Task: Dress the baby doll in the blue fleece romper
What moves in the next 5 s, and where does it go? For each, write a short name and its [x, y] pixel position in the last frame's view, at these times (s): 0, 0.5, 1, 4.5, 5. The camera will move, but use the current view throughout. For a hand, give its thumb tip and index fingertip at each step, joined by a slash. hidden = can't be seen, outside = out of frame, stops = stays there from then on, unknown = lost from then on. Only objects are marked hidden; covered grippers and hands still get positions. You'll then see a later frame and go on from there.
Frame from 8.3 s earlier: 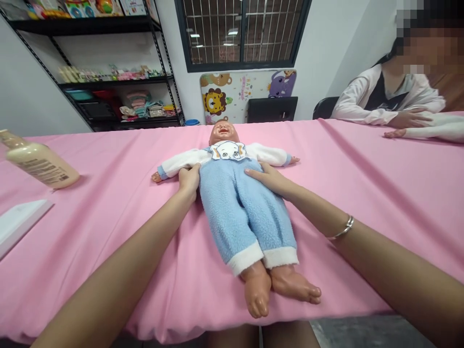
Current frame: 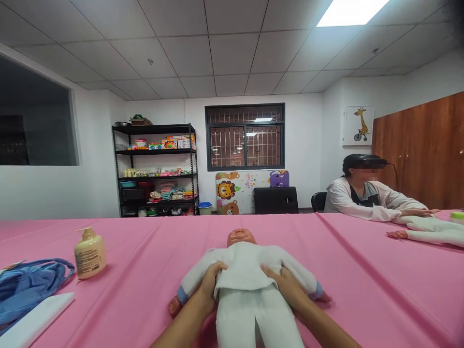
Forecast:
baby doll: [245, 282] [240, 255] [242, 249] stops
right hand: [262, 263]/[257, 262] [255, 251]/[262, 252] [277, 268]/[277, 259] unknown

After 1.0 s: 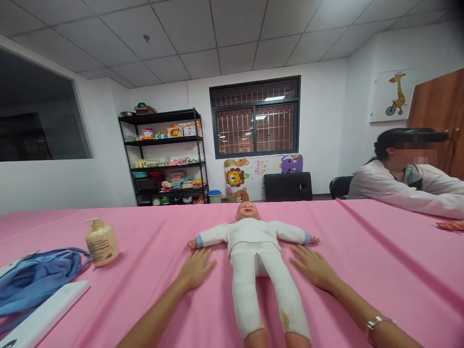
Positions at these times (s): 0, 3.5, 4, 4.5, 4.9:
blue fleece romper: [36, 280] hidden hidden [270, 329] [268, 334]

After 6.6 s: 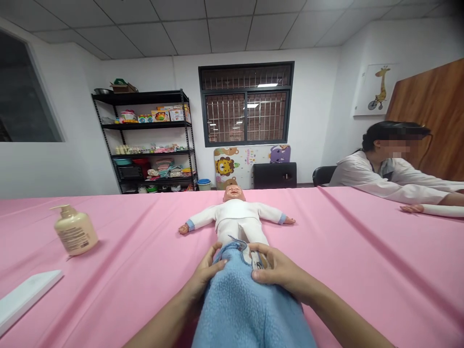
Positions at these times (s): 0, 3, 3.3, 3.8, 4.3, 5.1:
baby doll: [238, 219] [238, 219] [238, 219] [244, 226] stops
blue fleece romper: [245, 302] [232, 264] [231, 270] [237, 256] [240, 252] [237, 259]
left hand: [229, 258]/[225, 245] [225, 227]/[228, 227] [233, 236]/[234, 229] [228, 226]/[229, 226] [233, 241]/[232, 228] [233, 232]/[230, 226]
right hand: [252, 273]/[244, 255] [247, 253]/[244, 246] [243, 269]/[235, 240] [247, 246]/[250, 242] [249, 239]/[252, 230] [249, 240]/[247, 229]

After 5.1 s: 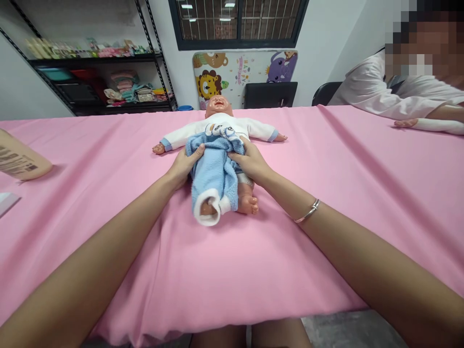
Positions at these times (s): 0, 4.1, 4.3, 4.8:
blue fleece romper: [215, 174] [234, 185] [234, 183] [236, 182]
left hand: [209, 146]/[207, 143] [244, 186]/[245, 180] [245, 181]/[248, 187] [241, 191]/[246, 196]
right hand: [228, 155]/[226, 144] [258, 151]/[257, 154] [255, 150]/[251, 158] [276, 131]/[259, 138]

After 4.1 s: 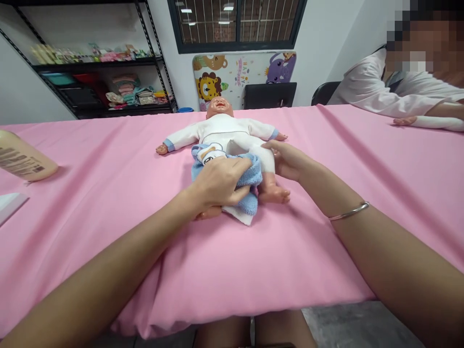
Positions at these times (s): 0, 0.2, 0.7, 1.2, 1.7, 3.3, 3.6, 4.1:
blue fleece romper: [236, 182] [235, 180] [237, 177] [238, 185] [243, 185] [235, 168] [232, 176] [230, 175]
left hand: [245, 182]/[246, 177] [247, 177]/[249, 183] [242, 186]/[247, 191] [242, 182]/[255, 187] [247, 167]/[249, 163] [216, 161]/[208, 147] [211, 151]/[210, 151] [205, 148]/[199, 156]
right hand: [258, 149]/[257, 152] [256, 147]/[252, 155] [276, 128]/[259, 135] [261, 124]/[261, 147] [241, 152]/[242, 147] [252, 142]/[247, 143] [240, 153]/[240, 158] [252, 148]/[251, 147]

